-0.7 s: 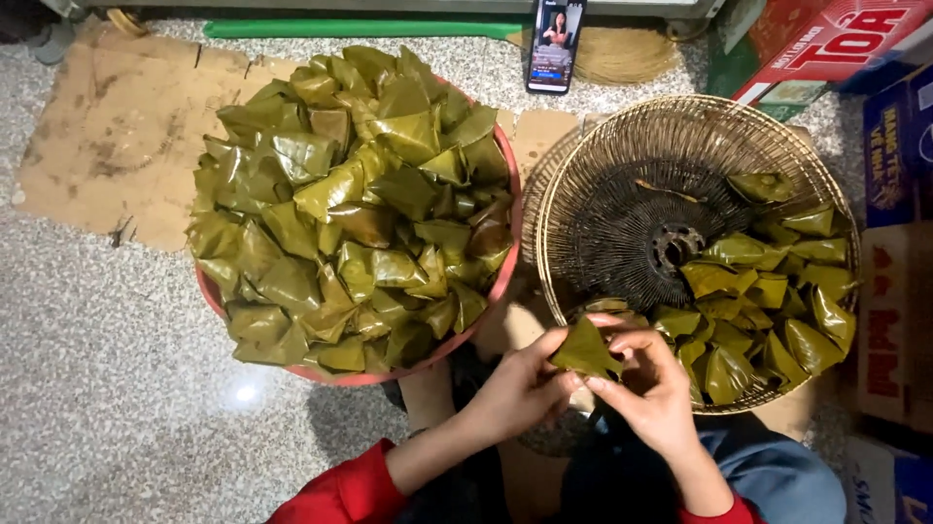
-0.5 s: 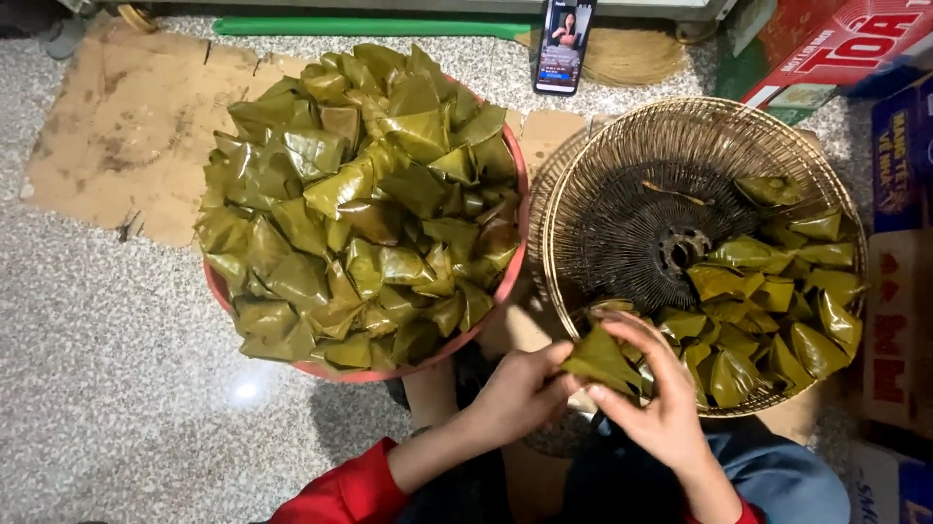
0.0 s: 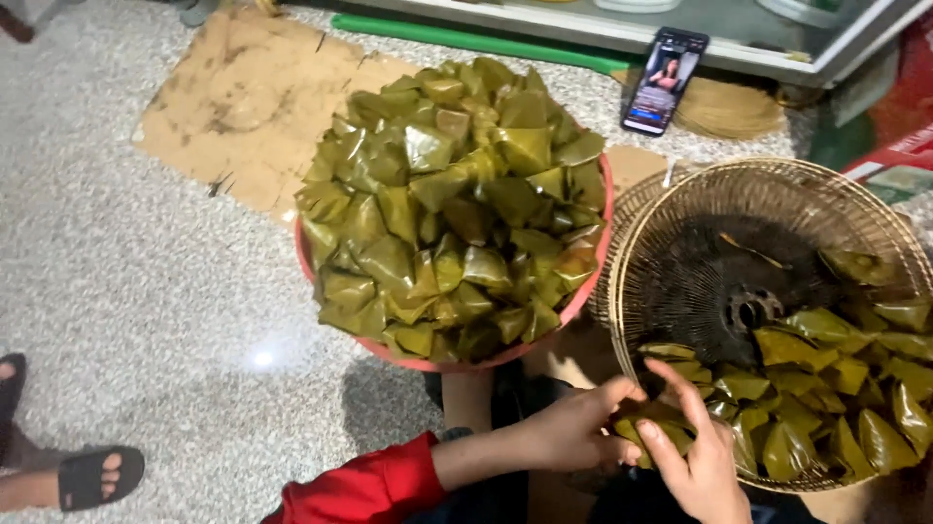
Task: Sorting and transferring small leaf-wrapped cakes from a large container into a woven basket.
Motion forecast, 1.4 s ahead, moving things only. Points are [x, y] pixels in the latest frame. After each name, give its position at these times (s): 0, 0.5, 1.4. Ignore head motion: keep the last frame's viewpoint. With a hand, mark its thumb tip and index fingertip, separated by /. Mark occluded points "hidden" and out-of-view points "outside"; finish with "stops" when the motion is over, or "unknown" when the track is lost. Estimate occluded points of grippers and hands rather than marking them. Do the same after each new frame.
green leaf-wrapped pyramid cake: [652, 429] [625, 427] [415, 359]
left hand: [638, 452]/[643, 408] [609, 448]/[629, 415] [418, 390]/[420, 340]
right hand: [645, 419]/[653, 362] [635, 462]/[648, 410] [542, 365]/[546, 322]

